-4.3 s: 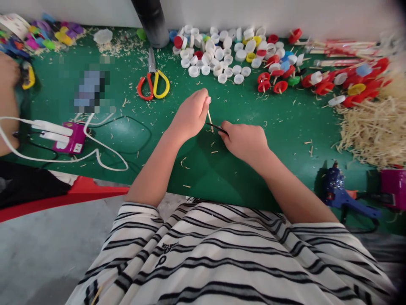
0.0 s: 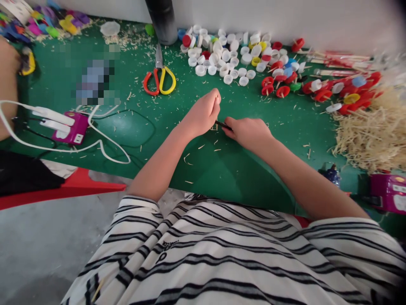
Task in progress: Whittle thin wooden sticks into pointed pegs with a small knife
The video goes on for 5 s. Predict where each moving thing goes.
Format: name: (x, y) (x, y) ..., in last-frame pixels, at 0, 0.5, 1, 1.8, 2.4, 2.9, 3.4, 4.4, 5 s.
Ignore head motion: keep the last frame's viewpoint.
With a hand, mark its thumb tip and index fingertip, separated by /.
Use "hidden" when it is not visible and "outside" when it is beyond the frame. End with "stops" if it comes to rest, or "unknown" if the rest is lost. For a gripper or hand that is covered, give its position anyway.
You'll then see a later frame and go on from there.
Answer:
thin wooden stick: (217, 119) (217, 122) (217, 121) (215, 113) (211, 112) (209, 108) (220, 104) (223, 118) (226, 117)
red and black utility knife: (226, 127) (228, 128) (226, 127) (220, 125) (217, 121) (216, 120) (241, 115) (237, 126) (245, 125)
left hand: (221, 98)/(218, 108) (221, 96)/(217, 106) (219, 95)/(216, 105) (221, 93)/(214, 105) (217, 87)/(212, 101) (214, 85)/(210, 100) (213, 77)/(213, 96) (225, 98)/(221, 108) (223, 92)/(219, 108)
right hand: (224, 129)/(229, 128) (226, 132)/(231, 130) (225, 130)/(229, 129) (222, 127)/(224, 128) (221, 124)/(220, 124) (220, 124)/(220, 124) (227, 117)/(227, 113) (228, 132)/(227, 132) (233, 130)/(233, 128)

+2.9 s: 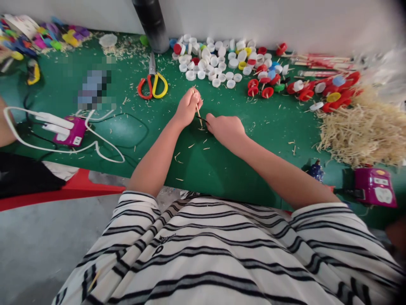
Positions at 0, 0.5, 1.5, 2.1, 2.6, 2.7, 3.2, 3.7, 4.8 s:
thin wooden stick: (198, 110) (205, 106) (210, 119) (211, 117) (210, 117) (210, 118) (211, 120) (209, 115) (208, 115)
red and black utility knife: (206, 121) (226, 115) (222, 126) (230, 124) (232, 120) (229, 121) (225, 123) (229, 118) (223, 125)
left hand: (199, 89)/(198, 102) (196, 82)/(199, 98) (211, 100)/(208, 110) (207, 94)/(205, 109) (205, 92)/(204, 108) (207, 95)/(206, 110) (210, 97)/(206, 112) (199, 86)/(200, 105) (205, 90)/(208, 106)
right hand: (209, 125)/(211, 124) (213, 118)/(214, 114) (214, 131)/(214, 131) (219, 129)/(220, 127) (221, 123)/(222, 123) (219, 124)/(218, 122) (216, 128)/(219, 129) (218, 121)/(222, 123) (213, 132)/(214, 130)

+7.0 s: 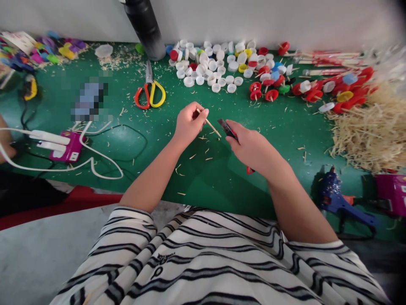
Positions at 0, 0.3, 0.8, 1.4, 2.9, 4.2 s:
thin wooden stick: (210, 125) (220, 129) (223, 131) (224, 131) (225, 129) (225, 124)
red and black utility knife: (232, 135) (240, 129) (234, 140) (231, 137) (230, 133) (230, 129)
left hand: (209, 109)/(203, 118) (213, 127)/(212, 126) (223, 132)/(212, 133) (223, 133)/(214, 134) (222, 130)/(214, 133) (223, 127)/(213, 132)
right hand: (230, 138)/(226, 123) (238, 133)/(236, 117) (237, 148)/(233, 130) (235, 147)/(233, 129) (233, 144)/(236, 136) (233, 137)/(234, 132)

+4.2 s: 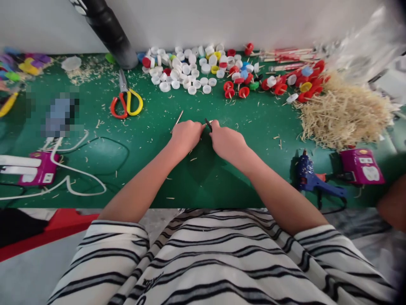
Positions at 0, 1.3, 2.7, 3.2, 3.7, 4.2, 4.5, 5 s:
thin wooden stick: (205, 125) (206, 131) (204, 130) (206, 130) (209, 123) (209, 133) (209, 134) (204, 123)
red and black utility knife: (209, 128) (212, 139) (208, 133) (213, 143) (230, 128) (232, 129) (232, 129) (236, 123)
left hand: (203, 127)/(195, 133) (199, 135)/(196, 137) (199, 132)/(195, 137) (200, 132)/(195, 136) (202, 129)/(202, 135) (209, 134)/(201, 143) (210, 134)/(203, 145) (202, 125)/(199, 126)
right hand: (213, 136)/(214, 131) (215, 146)/(217, 143) (213, 141)/(213, 134) (216, 148)/(218, 147) (220, 130)/(223, 120) (220, 125)/(222, 129) (222, 128)/(221, 132) (229, 120)/(226, 117)

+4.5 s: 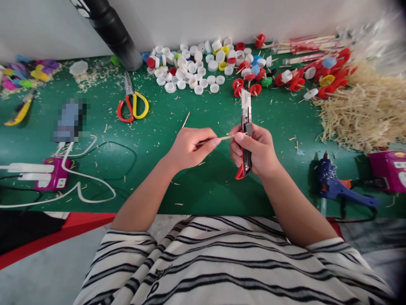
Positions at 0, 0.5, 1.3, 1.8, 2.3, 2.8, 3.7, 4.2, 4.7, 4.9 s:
thin wooden stick: (219, 139) (214, 126) (200, 130) (191, 133) (191, 131) (193, 136) stops
red and black utility knife: (246, 134) (249, 125) (228, 137) (226, 143) (226, 146) (217, 149) (213, 144) (216, 148) (211, 143) (212, 143)
left hand: (221, 140)/(213, 150) (212, 129)/(209, 129) (200, 119)/(201, 124) (190, 111)/(193, 127) (178, 97)/(195, 130) (184, 95)/(187, 128) (192, 101)/(188, 128) stops
right hand: (235, 133)/(233, 136) (242, 123)/(237, 118) (228, 142)/(222, 132) (224, 146)/(220, 143) (223, 149)/(219, 146) (215, 151)/(207, 141) (212, 149)/(208, 143) (214, 151)/(210, 145) (211, 148)/(208, 138) (211, 148)/(208, 139)

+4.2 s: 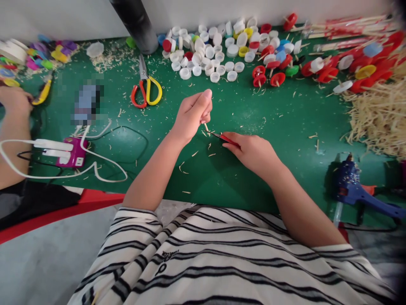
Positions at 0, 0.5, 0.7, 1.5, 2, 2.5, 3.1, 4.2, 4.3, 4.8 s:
red and black utility knife: (228, 141) (224, 135) (225, 135) (228, 140) (232, 137) (225, 135) (224, 128) stops
left hand: (209, 86)/(201, 115) (211, 89)/(203, 116) (210, 88)/(203, 115) (207, 83)/(205, 113) (219, 101)/(223, 100) (218, 99)/(214, 105) (222, 101)/(218, 112) (215, 106)/(218, 113) (214, 108)/(218, 115) (220, 103)/(218, 114)
right hand: (225, 143)/(222, 136) (224, 139)/(220, 129) (223, 140)/(221, 131) (226, 143)/(224, 136) (229, 141)/(225, 134) (229, 137)/(219, 122) (231, 137)/(220, 120) stops

